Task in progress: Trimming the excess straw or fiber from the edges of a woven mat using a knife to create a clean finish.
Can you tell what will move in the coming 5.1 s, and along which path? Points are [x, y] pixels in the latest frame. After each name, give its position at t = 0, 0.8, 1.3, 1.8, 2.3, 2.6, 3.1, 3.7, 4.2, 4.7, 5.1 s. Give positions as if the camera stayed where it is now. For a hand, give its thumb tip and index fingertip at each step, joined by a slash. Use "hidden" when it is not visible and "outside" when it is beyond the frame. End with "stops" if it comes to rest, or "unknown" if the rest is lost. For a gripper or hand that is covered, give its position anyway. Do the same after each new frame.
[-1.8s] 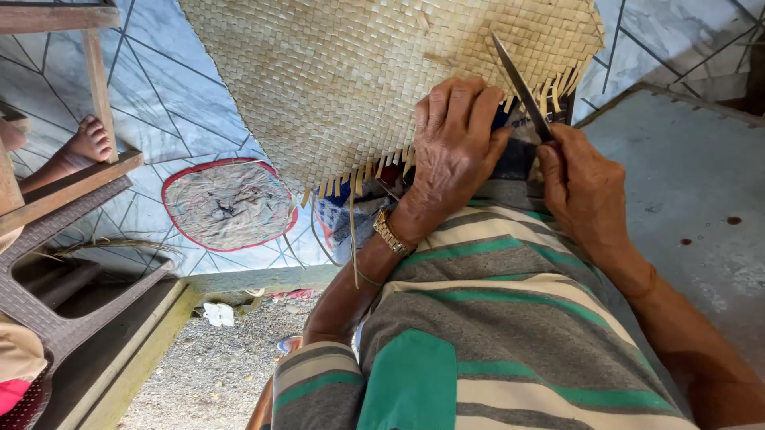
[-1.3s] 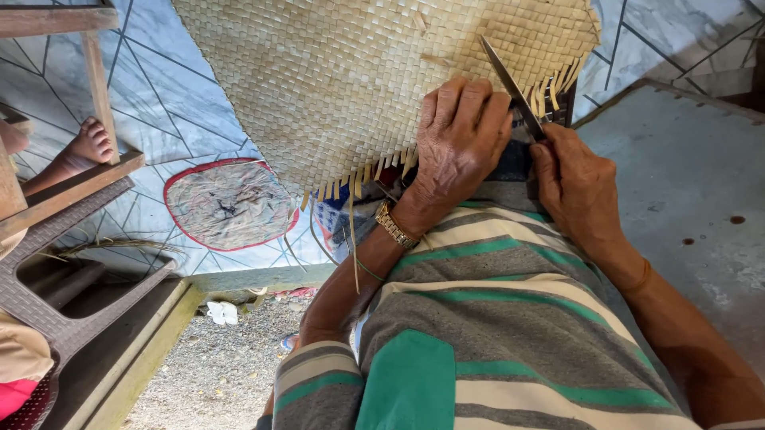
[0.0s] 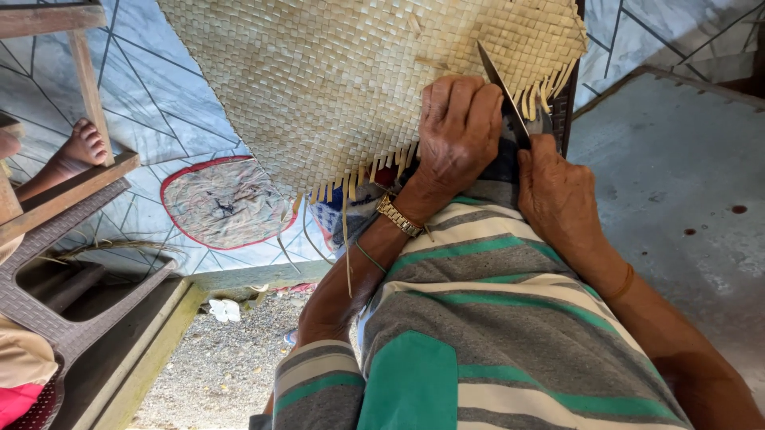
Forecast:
woven straw mat: [365, 60] [370, 58] [373, 47] [378, 31] [382, 43] [384, 42] [381, 37] [393, 45] [399, 38] [407, 36] [409, 31]
knife with purple handle: [516, 117] [612, 51] [636, 20] [549, 112] [549, 96] [546, 96] [539, 95] [541, 99] [578, 99] [570, 97] [565, 96]
left hand: [496, 91]/[496, 91] [274, 96]/[204, 80] [275, 143]/[222, 115] [525, 128]/[528, 93] [539, 105]/[532, 95] [537, 100]/[534, 97] [537, 93]/[537, 94] [465, 55]/[470, 40] [537, 117]/[562, 76] [554, 91]/[560, 94] [554, 91]/[552, 107]
right hand: [522, 155]/[530, 157] [576, 69]/[611, 105] [607, 44]/[621, 16] [560, 145]/[560, 108] [560, 130]/[564, 95] [556, 129]/[559, 92] [543, 130]/[549, 94] [552, 134]/[552, 101] [589, 134]/[591, 101] [581, 130]/[583, 97] [572, 128]/[576, 97]

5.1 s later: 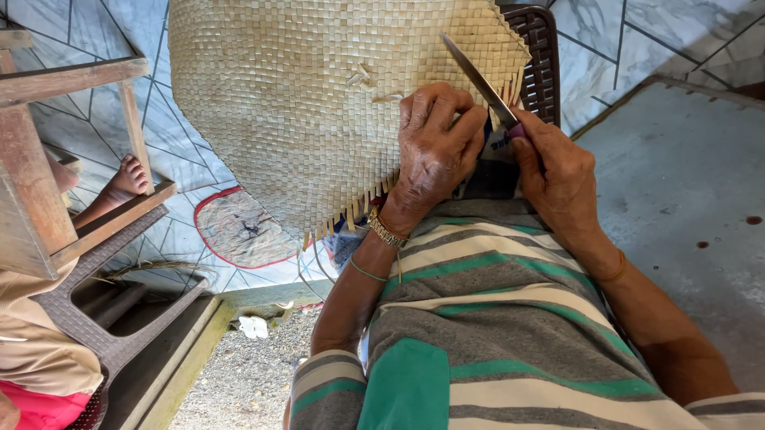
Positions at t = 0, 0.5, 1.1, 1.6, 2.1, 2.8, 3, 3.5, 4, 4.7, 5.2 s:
woven straw mat: [335, 88] [335, 89] [340, 95] [343, 95] [346, 90] [346, 75] [343, 75] [342, 79] [337, 84] [333, 91] [339, 97]
knife with purple handle: [498, 107] [494, 107] [489, 115] [532, 106] [517, 109] [507, 96] [504, 97] [500, 100] [497, 105] [492, 113] [499, 117]
left hand: [480, 108]/[483, 122] [483, 109]/[483, 121] [477, 105]/[479, 115] [412, 98]/[393, 70] [503, 105]/[501, 111] [502, 110]/[496, 114] [499, 108]/[494, 115] [497, 111]/[491, 115] [485, 111]/[487, 117] [478, 117]/[482, 117] [426, 102]/[429, 96]
right hand: [514, 136]/[508, 106] [514, 140]/[509, 108] [505, 148]/[497, 122] [547, 142]/[540, 117] [533, 139]/[527, 119] [526, 121]/[520, 96] [524, 127]/[518, 104] [521, 131]/[516, 114] [513, 136]/[509, 123] [516, 145]/[513, 140] [519, 149]/[517, 136]

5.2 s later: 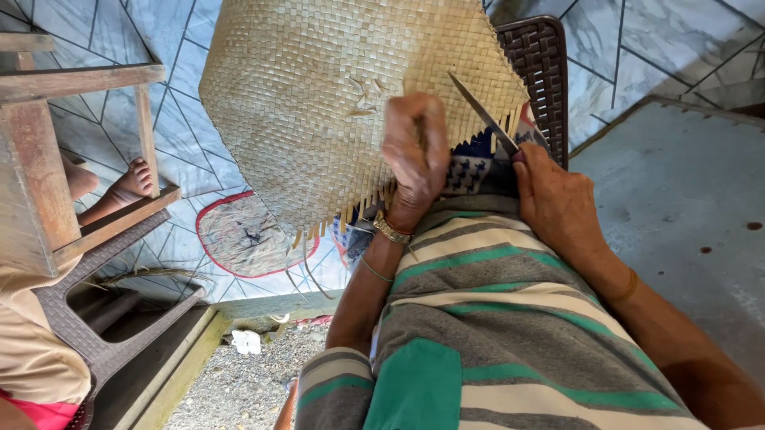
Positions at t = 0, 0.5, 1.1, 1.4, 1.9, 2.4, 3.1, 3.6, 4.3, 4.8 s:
woven straw mat: [351, 96] [358, 94] [363, 88] [360, 86] [357, 82] [358, 81] [356, 85] [362, 82] [371, 74] [370, 74]
knife with purple handle: [498, 133] [521, 122] [517, 123] [515, 123] [512, 121] [511, 119] [505, 118] [539, 109] [527, 114] [518, 117]
left hand: [433, 110]/[436, 104] [508, 138]/[506, 114] [509, 123]/[506, 128] [506, 124]/[505, 126] [503, 121]/[502, 125] [502, 119]/[503, 122] [465, 92]/[473, 85] [513, 139]/[513, 89] [524, 109]/[516, 112] [522, 103]/[515, 103]
right hand: [515, 164]/[514, 153] [539, 148]/[534, 131] [535, 148]/[529, 133] [531, 149]/[525, 134] [529, 148]/[526, 132] [527, 148]/[526, 130] [520, 151]/[519, 137] [556, 138]/[551, 123] [543, 138]/[537, 127] [537, 145]/[533, 144]

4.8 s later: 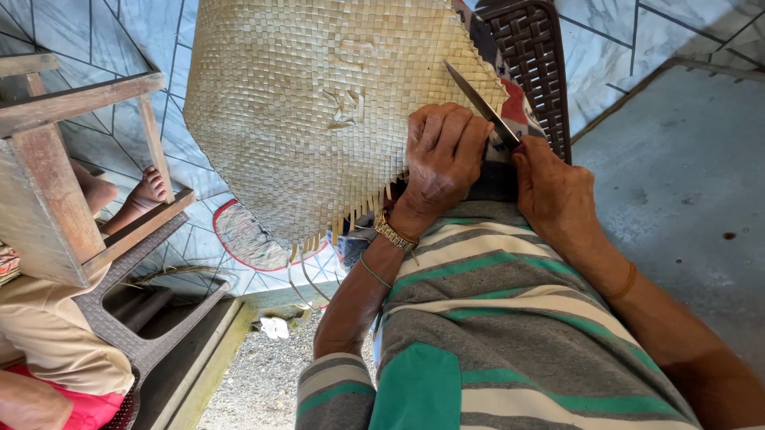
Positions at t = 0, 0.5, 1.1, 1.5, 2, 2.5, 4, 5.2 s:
woven straw mat: [332, 103] [333, 101] [337, 103] [341, 99] [345, 95] [346, 91] [335, 98] [341, 91]
knife with purple handle: [498, 125] [500, 121] [516, 111] [539, 99] [521, 108] [513, 113] [517, 109] [503, 116]
left hand: [493, 120]/[486, 120] [404, 112]/[409, 102] [512, 127]/[500, 108] [494, 124]/[508, 108] [505, 111]/[505, 116] [506, 114]/[503, 118] [509, 130]/[496, 101] [502, 119]/[502, 119]
right hand: [519, 154]/[517, 152] [522, 151]/[524, 148] [532, 137]/[521, 132] [557, 122]/[534, 127] [538, 130]/[527, 124] [529, 135]/[523, 126] [535, 136]/[529, 149] [513, 143]/[531, 153]

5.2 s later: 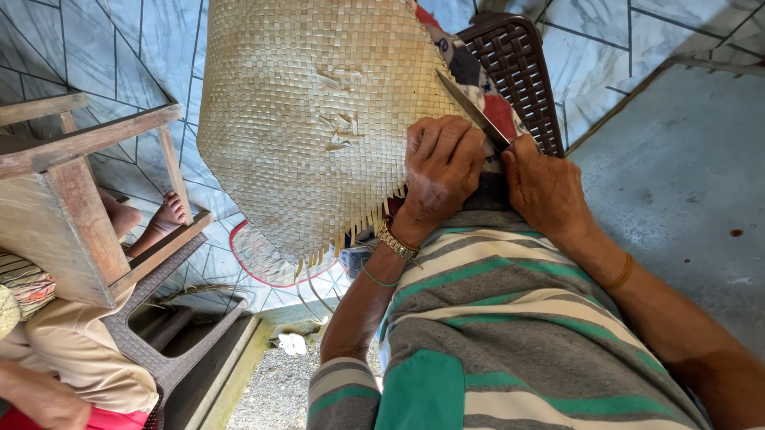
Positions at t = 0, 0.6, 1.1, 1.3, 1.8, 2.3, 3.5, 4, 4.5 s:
woven straw mat: [330, 117] [312, 140] [301, 150] [290, 152] [273, 154] [289, 145] [282, 149] [272, 160] [264, 163]
knife with purple handle: [489, 129] [496, 126] [499, 137] [491, 139] [435, 169] [431, 189] stops
left hand: [481, 133]/[481, 134] [346, 144]/[329, 132] [400, 197]/[393, 190] [383, 193]/[390, 202] [375, 192]/[382, 201] [383, 198]/[385, 201] [379, 198]/[384, 204] [369, 200]/[371, 208] [351, 210]/[335, 176]
right hand: [501, 154]/[519, 162] [509, 153]/[524, 161] [507, 159]/[525, 171] [499, 162]/[516, 174] [440, 195]/[459, 204] [442, 214]/[461, 221] [441, 213]/[464, 220] [435, 215]/[463, 221] [446, 217]/[465, 224]

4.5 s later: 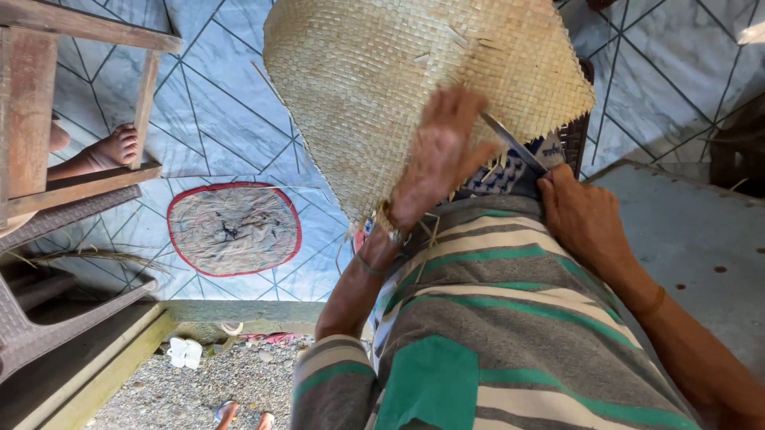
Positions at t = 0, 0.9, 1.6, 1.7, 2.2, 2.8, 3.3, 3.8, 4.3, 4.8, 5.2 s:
left hand: [509, 140]/[486, 110] [506, 154]/[500, 155] [465, 107]/[457, 99] [495, 145]/[476, 120] [488, 163]/[481, 161] [503, 153]/[499, 156] [503, 164]/[487, 167] [503, 160]/[497, 159] [499, 155]/[493, 159] [491, 157]/[490, 159] [496, 168]/[488, 174]
right hand: [543, 183]/[557, 193] [537, 191]/[553, 200] [535, 186]/[552, 197] [536, 188]/[552, 197] [536, 192]/[552, 200] [533, 187]/[547, 204] [535, 193]/[549, 206] [532, 192]/[547, 206] [532, 194]/[548, 203] stops

